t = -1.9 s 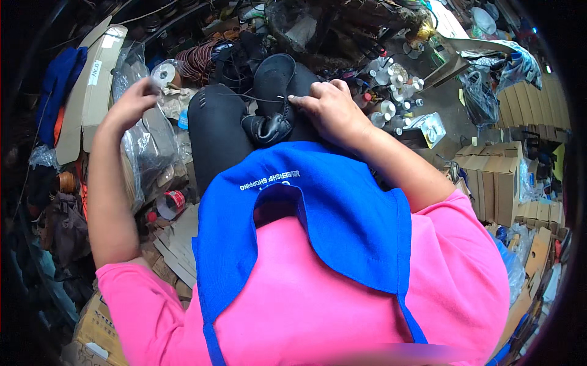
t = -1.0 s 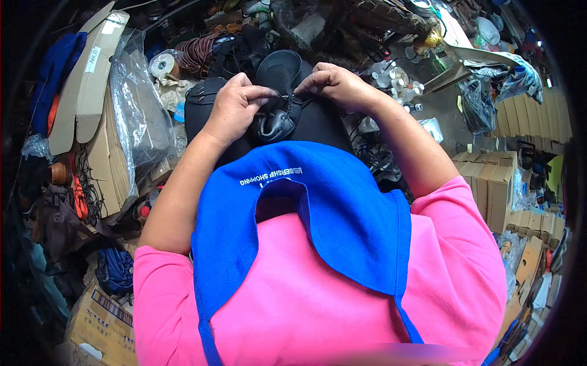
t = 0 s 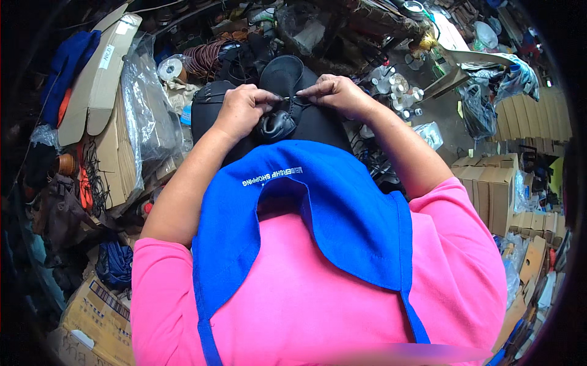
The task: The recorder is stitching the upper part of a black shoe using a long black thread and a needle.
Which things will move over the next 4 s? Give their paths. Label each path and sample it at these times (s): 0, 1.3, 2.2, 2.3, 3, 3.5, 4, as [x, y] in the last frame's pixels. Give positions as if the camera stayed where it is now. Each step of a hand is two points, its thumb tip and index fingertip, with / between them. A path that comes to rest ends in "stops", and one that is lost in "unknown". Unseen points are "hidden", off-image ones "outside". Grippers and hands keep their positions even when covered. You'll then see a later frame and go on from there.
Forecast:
long black thread: [297, 103] [294, 103] [294, 102] [294, 102] [292, 106] [295, 97] [308, 89]
left hand: [265, 107]/[274, 97] [283, 107]/[282, 97] [278, 74]/[277, 68] [272, 74]/[270, 67] [282, 106]/[283, 98] [273, 102]/[272, 97] [280, 99]/[274, 96]
right hand: [311, 103]/[299, 94] [303, 102]/[297, 94] [303, 103]/[298, 94] [304, 105]/[299, 96] [295, 99]/[296, 94] [309, 100]/[314, 98] [335, 69]/[340, 66]

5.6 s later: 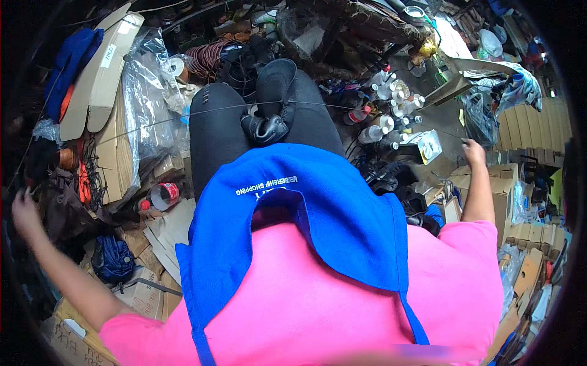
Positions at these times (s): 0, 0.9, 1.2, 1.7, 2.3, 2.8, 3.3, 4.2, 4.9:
long black thread: [280, 102] [294, 104] [293, 104] [290, 107] [292, 106] [290, 99] [291, 104] [308, 106] [301, 102]
left hand: [25, 190]/[19, 189] [283, 99]/[287, 86] [281, 103]/[289, 94] [271, 109]/[290, 98] [273, 111]/[272, 101] [197, 57]/[217, 59] [193, 69]/[200, 79] [291, 90]/[293, 70] [284, 91]/[295, 86]
right hand: [464, 145]/[465, 141] [308, 100]/[302, 95] [308, 109]/[299, 102] [304, 113]/[297, 108] [306, 112]/[308, 100] [344, 61]/[335, 75] [362, 84]/[357, 101] [327, 121]/[341, 119] [325, 104]/[312, 96]

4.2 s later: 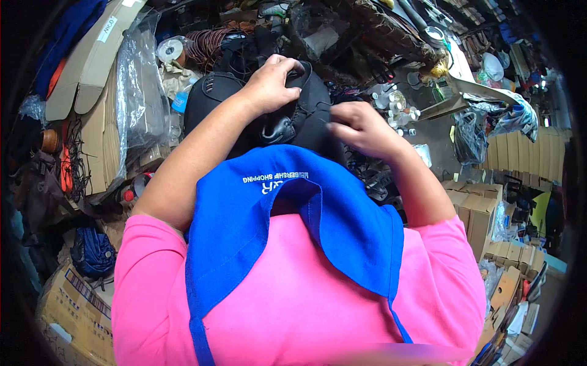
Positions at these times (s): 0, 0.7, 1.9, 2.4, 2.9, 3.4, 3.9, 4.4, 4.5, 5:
long black thread: [314, 110] [305, 105] [306, 102] [281, 102] [297, 105] [299, 107] [298, 108] [298, 106] [295, 106] [265, 99]
left hand: [295, 90]/[300, 69] [289, 91]/[301, 86] [290, 100]/[306, 85] [241, 77]/[259, 67] [271, 100]/[277, 94] [271, 101]/[278, 94] [278, 101]/[286, 95] [281, 109]/[284, 99] [283, 110]/[284, 99] [215, 92]/[219, 79]
right hand: [332, 128]/[347, 128] [330, 109]/[318, 100] [321, 102]/[309, 98] [317, 109]/[308, 100] [320, 109]/[306, 101] [317, 100]/[304, 99] [315, 107]/[302, 100] [305, 105]/[302, 95] [303, 104]/[302, 96] [302, 104]/[307, 103]

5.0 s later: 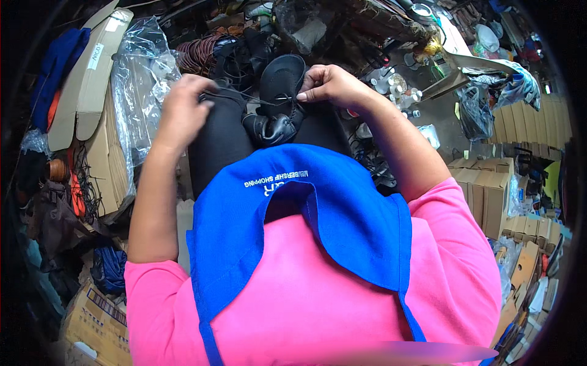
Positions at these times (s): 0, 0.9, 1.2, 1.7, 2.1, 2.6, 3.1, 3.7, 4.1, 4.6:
long black thread: [261, 100] [295, 103] [293, 98] [305, 95] [293, 99] [286, 100] [282, 99] [291, 100] [278, 108] [235, 136]
left hand: [210, 101]/[212, 88] [283, 98]/[282, 92] [265, 105]/[263, 98] [278, 101]/[279, 95] [276, 102]/[273, 96] [186, 110]/[185, 110] [173, 121]/[172, 112] [209, 117]/[209, 102] [254, 123]/[240, 130] [188, 189]/[185, 180]
right hand: [298, 100]/[304, 98] [298, 100]/[302, 96] [315, 93]/[321, 92] [332, 89]/[337, 89] [314, 97]/[311, 92] [350, 82]/[349, 78] [340, 105]/[331, 94] [319, 85]/[314, 70] [293, 85]/[302, 74] [296, 86]/[293, 79]

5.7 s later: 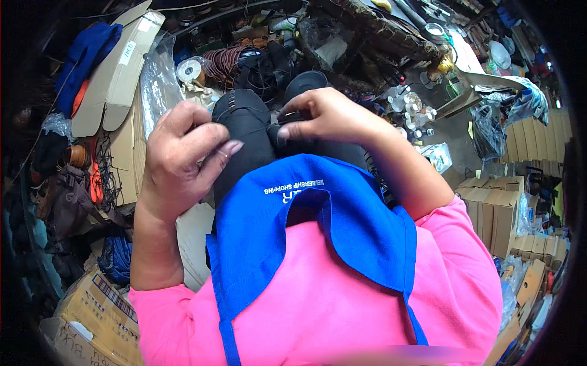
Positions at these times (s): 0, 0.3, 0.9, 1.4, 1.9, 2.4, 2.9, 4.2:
long black thread: [259, 122] [267, 80] [296, 103] [288, 122] [305, 116] [292, 118] [280, 117] [282, 133]
left hand: [231, 147]/[220, 139] [243, 76]/[238, 47] [290, 105]/[292, 95] [272, 117]/[281, 115] [304, 127]/[300, 112] [272, 106]/[270, 128] [261, 124]/[250, 128] [266, 131]/[269, 140]
right hand: [284, 128]/[291, 116] [288, 108]/[288, 114] [297, 94]/[299, 104] [304, 103]/[309, 116] [312, 85]/[304, 102] [307, 123]/[306, 123] [298, 116]/[296, 121] [296, 130]/[303, 132]

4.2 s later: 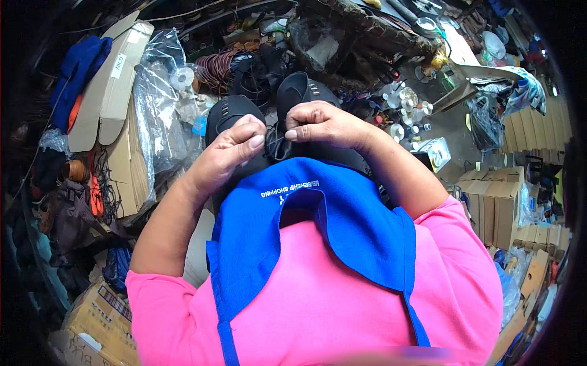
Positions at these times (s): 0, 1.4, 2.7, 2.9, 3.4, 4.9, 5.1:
long black thread: [275, 139] [271, 103] [274, 112] [270, 119] [302, 116] [297, 119] [293, 121]
left hand: [258, 139]/[263, 147] [258, 104]/[260, 104] [255, 106]/[257, 110] [243, 107]/[248, 116] [272, 101]/[271, 74] [266, 136]/[268, 118] [248, 133]/[237, 137]
right hand: [290, 135]/[296, 136] [292, 110]/[281, 116] [295, 105]/[303, 118] [300, 114]/[315, 126] [334, 95]/[339, 107] [327, 124]/[328, 114] [325, 120]/[337, 115]

